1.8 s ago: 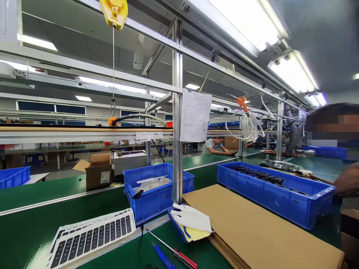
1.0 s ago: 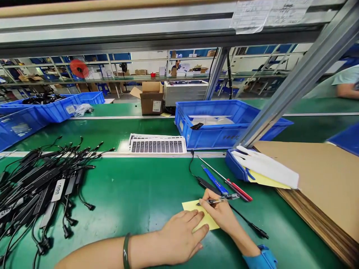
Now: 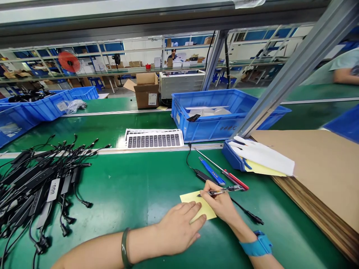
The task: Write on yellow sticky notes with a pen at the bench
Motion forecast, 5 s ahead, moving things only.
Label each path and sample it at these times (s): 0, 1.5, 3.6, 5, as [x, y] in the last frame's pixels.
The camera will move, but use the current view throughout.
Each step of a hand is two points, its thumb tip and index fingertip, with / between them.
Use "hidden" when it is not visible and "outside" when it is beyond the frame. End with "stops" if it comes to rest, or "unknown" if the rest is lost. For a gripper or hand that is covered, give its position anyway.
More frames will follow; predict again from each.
clear black pen: [221, 191] [221, 190] [211, 184] [209, 182]
yellow sticky note: [197, 205] [195, 204] [196, 204] [187, 198]
left hand: [203, 237]/[206, 216] [202, 236]/[203, 216] [201, 235]/[210, 219] [205, 235]/[202, 208]
right hand: [200, 190]/[208, 197] [201, 186]/[208, 195] [197, 187]/[197, 192] [191, 182]/[199, 190]

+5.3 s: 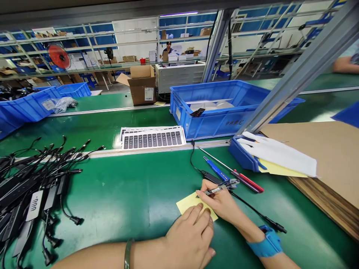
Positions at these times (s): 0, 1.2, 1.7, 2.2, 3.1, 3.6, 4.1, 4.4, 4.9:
clear black pen: [218, 189] [218, 189] [226, 186] [233, 187] [217, 202] [217, 200] [218, 200] [226, 196] [222, 200]
left hand: [219, 255]/[212, 220] [220, 254]/[213, 219] [220, 252]/[212, 216] [215, 257]/[215, 232] [214, 255]/[215, 230] [213, 256]/[215, 229] stops
right hand: [196, 189]/[206, 197] [199, 188]/[209, 197] [202, 186]/[209, 195] [206, 186]/[212, 196] [196, 203]/[206, 211] [197, 202]/[207, 210] [199, 200]/[209, 208] [202, 197]/[213, 206] [201, 200]/[212, 208]

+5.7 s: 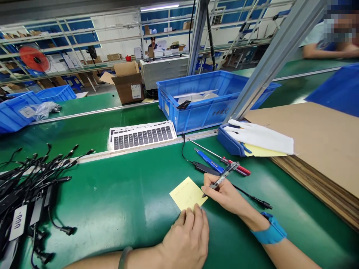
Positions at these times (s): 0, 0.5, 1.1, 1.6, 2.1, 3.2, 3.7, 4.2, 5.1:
clear black pen: [221, 179] [218, 185] [219, 184] [221, 183] [221, 183] [262, 157] [260, 151] [296, 139] [217, 204]
yellow sticky note: [188, 195] [185, 193] [185, 193] [185, 192] [184, 192] [187, 184] stops
yellow sticky note: hidden hidden hidden hidden hidden [253, 148] [250, 146] [269, 136] [205, 209]
left hand: [207, 237]/[205, 211] [207, 233]/[201, 207] [207, 232]/[201, 207] [207, 231]/[200, 204] [206, 231]/[199, 204] [202, 221]/[197, 199] unknown
right hand: [200, 186]/[210, 193] [200, 190]/[210, 195] [200, 189]/[211, 194] [201, 185]/[213, 192] [201, 187]/[212, 193] [258, 155]/[252, 149] [269, 144]/[252, 145] [295, 123]/[273, 123] [207, 192]/[204, 190]

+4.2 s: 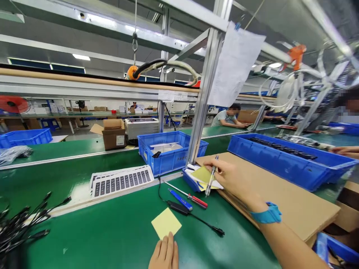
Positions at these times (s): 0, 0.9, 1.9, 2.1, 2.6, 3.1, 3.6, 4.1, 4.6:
clear black pen: [212, 176] [190, 239] [213, 240] [214, 240] [218, 239] [216, 239] [206, 216] [186, 223] [186, 224]
yellow sticky note: [203, 176] [181, 247] [182, 248] [183, 248] [183, 247] [182, 246] [185, 247] [182, 251] [181, 250]
right hand: [208, 168]/[202, 168] [181, 228]/[180, 228] [193, 241]/[205, 255] [193, 241]/[206, 255] [196, 238]/[209, 251] [196, 239]/[209, 252] [188, 220]/[194, 231] [173, 231]/[181, 237] [172, 232]/[181, 238]

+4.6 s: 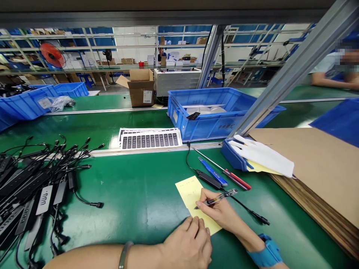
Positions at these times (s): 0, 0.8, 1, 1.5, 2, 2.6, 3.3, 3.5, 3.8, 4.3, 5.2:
clear black pen: [217, 199] [219, 200] [219, 200] [220, 199] [224, 199] stops
right hand: [197, 200]/[206, 208] [197, 199]/[208, 207] [197, 199]/[208, 208] [198, 199]/[209, 207] [201, 198]/[211, 206] [202, 198]/[212, 206] [204, 198]/[213, 207] [205, 197]/[214, 206] [204, 197]/[213, 206] [204, 197]/[215, 206] [204, 196]/[216, 205]

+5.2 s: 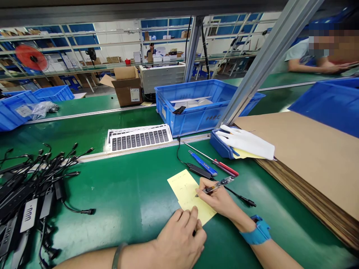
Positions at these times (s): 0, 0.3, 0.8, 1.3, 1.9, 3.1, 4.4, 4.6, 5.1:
clear black pen: [215, 188] [218, 185] [219, 186] [219, 185] [219, 185] [218, 195] [219, 192] [224, 187] [223, 190]
left hand: [205, 246]/[199, 223] [204, 247]/[199, 224] [204, 246]/[199, 223] [205, 246]/[199, 224] [205, 245]/[200, 224] [207, 246]/[203, 215] stops
right hand: [195, 188]/[206, 195] [200, 185]/[211, 193] [198, 186]/[209, 194] [199, 186]/[210, 193] [201, 185]/[211, 193] [198, 198]/[209, 203] [199, 195]/[211, 201] [202, 189]/[213, 197] [201, 193]/[214, 199]

